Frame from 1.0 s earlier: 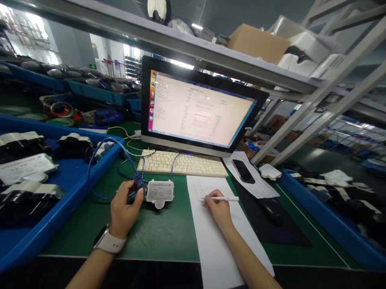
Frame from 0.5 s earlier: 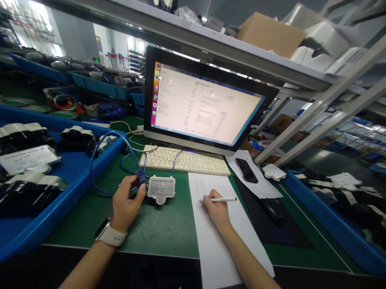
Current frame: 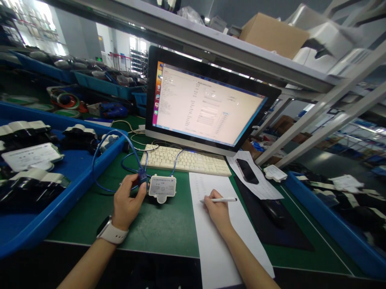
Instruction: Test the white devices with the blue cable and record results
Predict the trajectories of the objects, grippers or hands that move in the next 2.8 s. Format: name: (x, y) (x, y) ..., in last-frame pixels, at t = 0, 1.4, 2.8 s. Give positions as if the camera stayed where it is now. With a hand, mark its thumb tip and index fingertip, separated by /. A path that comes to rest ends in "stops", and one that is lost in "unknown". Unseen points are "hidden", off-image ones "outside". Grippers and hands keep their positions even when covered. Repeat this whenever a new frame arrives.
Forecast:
white pen: (221, 200) (231, 194) (226, 199)
right hand: (206, 197)/(211, 204) (214, 191)/(219, 199) (214, 197)/(217, 203)

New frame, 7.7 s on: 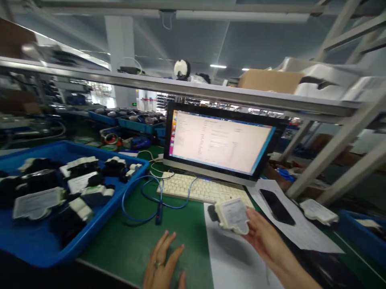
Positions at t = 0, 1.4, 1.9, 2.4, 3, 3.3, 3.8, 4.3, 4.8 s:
white and black device: (232, 216) hidden hidden (182, 219) stops

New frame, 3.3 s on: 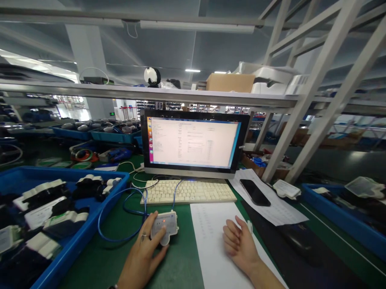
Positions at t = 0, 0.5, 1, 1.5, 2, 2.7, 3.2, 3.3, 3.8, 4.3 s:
left hand: (162, 243)/(166, 228) (164, 244)/(167, 227) (162, 243)/(167, 228) (162, 244)/(167, 230) (162, 244)/(167, 230) (161, 244)/(167, 230) (163, 245)/(167, 230) (163, 244)/(167, 227) (139, 225)/(140, 215) (138, 227)/(141, 217)
right hand: (235, 217)/(239, 236) (211, 250)/(223, 258) (210, 251)/(223, 259) (209, 251)/(225, 258) (209, 250)/(225, 258) (209, 251)/(225, 258) (208, 250)/(224, 258) (208, 250)/(224, 258) (209, 248)/(224, 256) (211, 243)/(224, 253)

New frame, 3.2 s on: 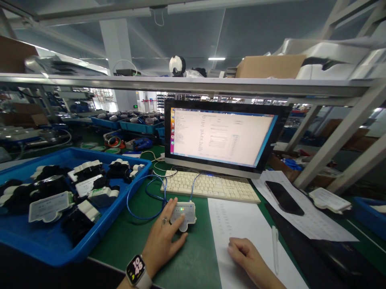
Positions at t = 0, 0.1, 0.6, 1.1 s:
left hand: (181, 231)/(185, 218) (181, 230)/(185, 214) (160, 209)/(160, 200) (158, 210)/(161, 202)

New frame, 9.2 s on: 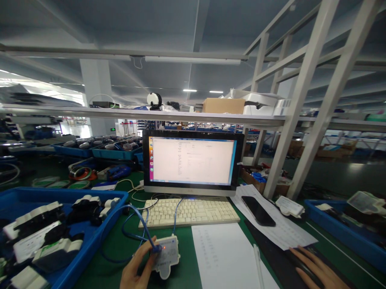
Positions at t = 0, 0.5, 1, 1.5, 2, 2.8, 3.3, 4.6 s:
blue cable with connector: (155, 247) (155, 247) (155, 247) (143, 236) (145, 235) stops
white pen: (258, 266) (258, 266) (258, 266) (258, 271) (245, 253) (226, 267) stops
left hand: (154, 257)/(156, 244) (155, 257)/(156, 243) (156, 256)/(156, 243) (147, 250)/(140, 239) (148, 249)/(143, 238) stops

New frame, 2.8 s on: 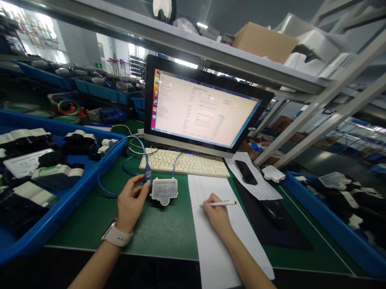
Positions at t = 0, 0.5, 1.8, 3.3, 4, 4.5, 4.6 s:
white pen: (220, 204) (219, 204) (220, 204) (231, 204) (228, 204) stops
right hand: (205, 202)/(209, 208) (204, 202)/(208, 208) (206, 202)/(210, 208) (213, 198)/(216, 205) (213, 203)/(215, 208) stops

